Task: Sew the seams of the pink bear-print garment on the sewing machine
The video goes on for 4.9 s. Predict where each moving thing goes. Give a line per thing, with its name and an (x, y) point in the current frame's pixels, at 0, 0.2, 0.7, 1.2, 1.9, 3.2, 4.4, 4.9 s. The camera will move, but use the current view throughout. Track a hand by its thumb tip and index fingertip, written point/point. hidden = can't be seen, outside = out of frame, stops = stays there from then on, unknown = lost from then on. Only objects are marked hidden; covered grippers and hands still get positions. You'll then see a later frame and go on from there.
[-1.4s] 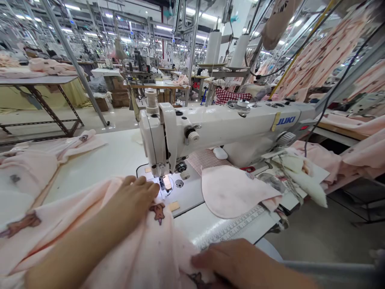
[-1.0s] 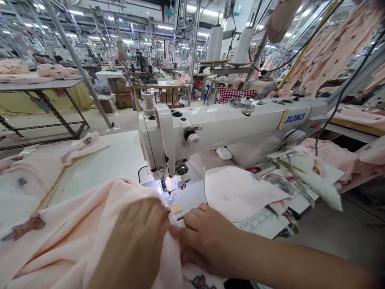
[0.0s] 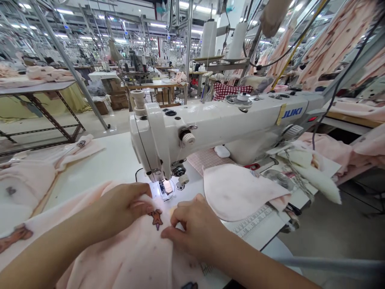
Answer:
pink bear-print garment: (117, 245) (120, 243) (118, 249) (108, 233) (102, 236) (92, 228) (61, 234) (52, 227)
left hand: (153, 203)/(155, 206) (154, 198)/(158, 200) (151, 198)/(148, 196) (167, 229)/(173, 216) (177, 250)/(180, 228) (165, 224)/(167, 199) (150, 191)/(150, 174) (145, 167)/(148, 155)
right hand: (159, 233)/(175, 234) (167, 229)/(177, 233) (169, 231)/(175, 212) (184, 236)/(181, 236) (193, 255)/(189, 252) (180, 181)/(182, 182) unknown

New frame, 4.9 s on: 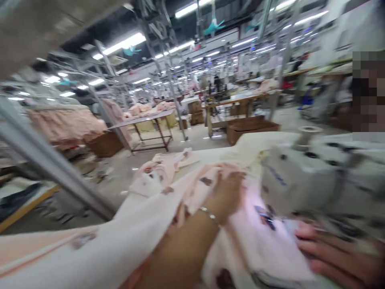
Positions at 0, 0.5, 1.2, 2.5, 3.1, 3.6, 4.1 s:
pink bear-print garment: (177, 213) (199, 211) (204, 225) (205, 207) (209, 209) (203, 200) (206, 216)
left hand: (248, 193)/(248, 180) (251, 201)/(257, 201) outside (278, 247)/(276, 240) (285, 252)/(289, 260) (244, 236)/(260, 228) (272, 263)/(270, 252)

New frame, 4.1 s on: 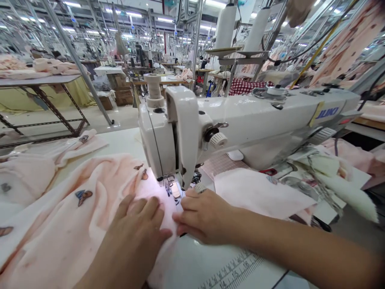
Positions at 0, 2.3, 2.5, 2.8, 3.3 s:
pink bear-print garment: (84, 217) (11, 280) (34, 271) (52, 248) (48, 270)
plain pink pocket piece: (260, 195) (260, 195) (260, 195) (260, 195) (273, 190)
left hand: (162, 223)/(164, 213) (166, 262)/(165, 231) (176, 255)/(170, 221) (180, 238)/(171, 207) (218, 252)/(198, 206)

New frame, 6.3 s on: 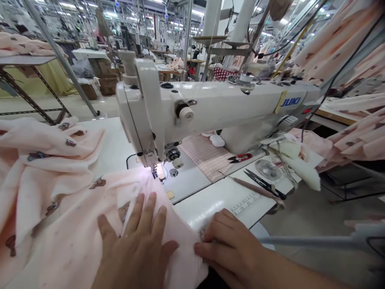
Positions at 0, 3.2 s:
plain pink pocket piece: (168, 233) (158, 242)
left hand: (163, 231)/(164, 209) outside/(25, 275)
right hand: (209, 250)/(196, 250) (244, 269)/(233, 234)

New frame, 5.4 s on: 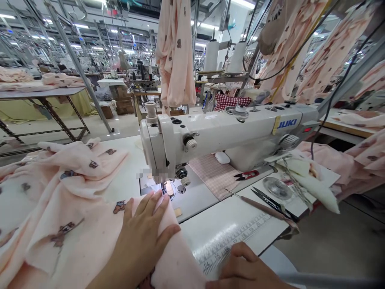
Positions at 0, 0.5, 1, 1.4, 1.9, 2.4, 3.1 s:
pink bear-print garment: (93, 221) (97, 215) (95, 226) (67, 229) (46, 230) (30, 239) (33, 245)
left hand: (172, 222)/(169, 199) (164, 202)/(167, 200) unknown

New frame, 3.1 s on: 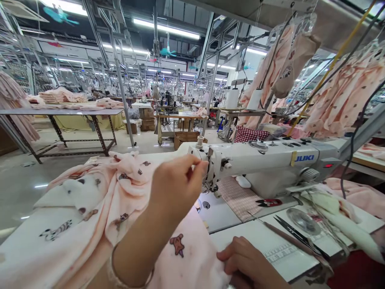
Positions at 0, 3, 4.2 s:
pink bear-print garment: (114, 221) (126, 223) (165, 191)
left hand: (199, 163)/(199, 165) (197, 206)/(197, 207) (202, 215)/(208, 217)
right hand: (232, 271)/(230, 278) (190, 210)/(190, 212) unknown

